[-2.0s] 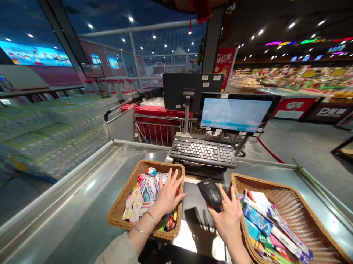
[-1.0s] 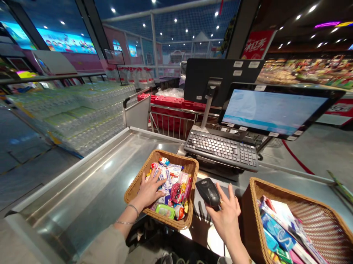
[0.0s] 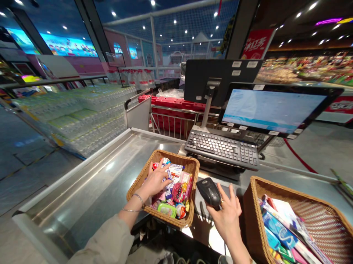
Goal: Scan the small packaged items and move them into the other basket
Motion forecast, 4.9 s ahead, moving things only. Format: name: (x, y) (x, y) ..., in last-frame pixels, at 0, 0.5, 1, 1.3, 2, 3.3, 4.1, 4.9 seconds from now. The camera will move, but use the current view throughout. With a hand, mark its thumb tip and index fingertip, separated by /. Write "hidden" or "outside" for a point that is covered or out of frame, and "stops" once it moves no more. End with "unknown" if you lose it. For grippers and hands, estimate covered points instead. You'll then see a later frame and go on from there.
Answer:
long white and blue candy stick: hidden hidden (162, 183) (162, 183) (162, 183) (160, 180) (169, 174) (174, 179)
left hand: (171, 182)/(167, 184) (166, 163)/(166, 169) (157, 170)/(156, 174) (156, 170)/(155, 173) (155, 172)/(155, 170) (151, 175)/(152, 173) (162, 166)/(161, 167) (166, 173)/(165, 177)

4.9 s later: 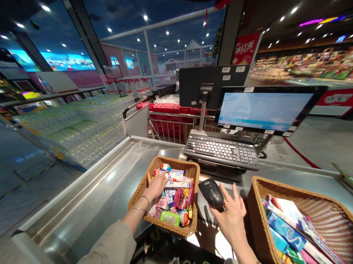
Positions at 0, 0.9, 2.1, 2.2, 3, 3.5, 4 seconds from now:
black handheld barcode scanner: (212, 193) (209, 195) (211, 199) (212, 199) (236, 200) (267, 213) (313, 236)
long white and blue candy stick: (175, 185) (191, 176) (199, 179) (199, 178) (216, 177) (235, 181) (255, 186)
left hand: (167, 179)/(167, 184) (178, 172)/(179, 175) (190, 173)/(190, 177) (190, 173)/(190, 176) (203, 170)/(204, 174) (225, 171)/(226, 175) (250, 175)/(249, 179)
right hand: (211, 204)/(212, 199) (212, 207)/(213, 207) (215, 211)/(215, 210) (216, 211)/(215, 207) (239, 216)/(238, 207) (266, 227)/(269, 217) (303, 245)/(318, 239)

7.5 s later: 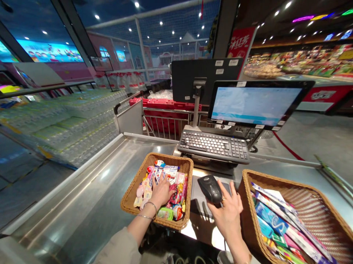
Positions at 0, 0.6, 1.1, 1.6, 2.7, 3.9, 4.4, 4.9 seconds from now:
black handheld barcode scanner: (210, 189) (211, 189) (210, 188) (208, 188) (212, 188) (221, 190) (227, 192) (227, 197)
round red candy tub: (176, 194) (173, 192) (167, 176) (170, 184) (171, 183) (186, 169) (196, 168) (206, 168)
left hand: (176, 189)/(170, 189) (173, 184)/(167, 189) (165, 174)/(164, 173) (162, 191)/(163, 177) (172, 198)/(169, 177) (189, 180)/(182, 159) (198, 179)/(192, 157) (207, 179)/(202, 156)
right hand: (208, 198)/(211, 193) (208, 198)/(211, 193) (209, 198)/(211, 191) (207, 197)/(209, 191) (210, 198)/(212, 190) (222, 201)/(223, 199) (227, 205)/(228, 198) (232, 212)/(229, 204)

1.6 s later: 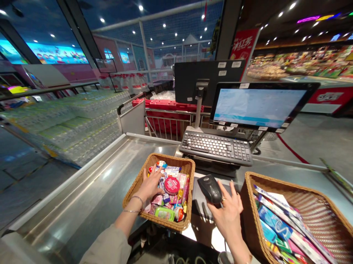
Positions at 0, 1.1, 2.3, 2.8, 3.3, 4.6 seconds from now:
black handheld barcode scanner: (210, 189) (214, 189) (223, 192) (229, 194) (229, 199) (243, 204)
round red candy tub: (172, 185) (173, 184) (188, 169) (198, 169) (207, 169) (219, 169)
left hand: (164, 191)/(165, 178) (174, 199)/(171, 178) (191, 181)/(184, 160) (199, 180)/(194, 158) (209, 180)/(204, 158) (221, 179)/(219, 157)
right hand: (209, 199)/(211, 192) (212, 199)/(214, 192) (224, 203)/(225, 201) (229, 207)/(230, 200) (234, 214)/(232, 206) (248, 220)/(245, 212)

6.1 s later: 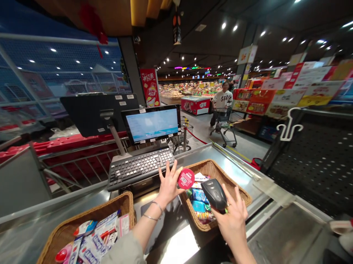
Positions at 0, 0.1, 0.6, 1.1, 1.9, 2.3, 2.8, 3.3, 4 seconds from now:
black handheld barcode scanner: (214, 194) (219, 193) (227, 192) (198, 188) (161, 202) (148, 212) (144, 217) (138, 219) (139, 217)
round red candy tub: (186, 179) (188, 179) (216, 179) stops
left hand: (186, 190)/(182, 168) (187, 190)/(184, 168) (193, 179)/(196, 167) (168, 187)/(167, 172) (133, 218)/(128, 199) (113, 241)/(106, 222) outside/(77, 253) outside outside
right hand: (212, 202)/(218, 188) (216, 201)/(224, 188) (223, 200)/(232, 189) (196, 198)/(200, 187) (160, 212)/(165, 196) (147, 223)/(151, 208) (145, 228)/(147, 216) (139, 230)/(141, 216) (139, 228)/(141, 216)

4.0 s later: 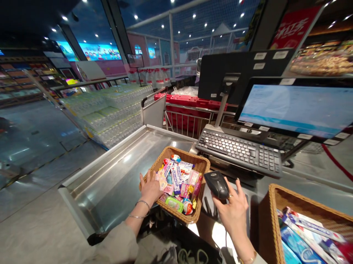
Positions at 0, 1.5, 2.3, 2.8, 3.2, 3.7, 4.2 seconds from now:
black handheld barcode scanner: (217, 186) (225, 187) (227, 190) (226, 192) (226, 194) (226, 196) (229, 198)
small pale yellow candy packet: (162, 180) (170, 177) (189, 169) (199, 168) (204, 168) (205, 167) (209, 166)
left hand: (163, 190)/(159, 184) (171, 181)/(171, 175) (185, 174)/(185, 167) (194, 172)/(194, 164) (199, 172)/(199, 164) (201, 173)/(201, 164) (203, 171)/(204, 163)
right hand: (215, 193)/(218, 185) (224, 196)/(227, 187) (225, 200)/(227, 197) (225, 204)/(226, 204) (227, 208)/(226, 203) (229, 210)/(227, 205) (232, 212)/(229, 204)

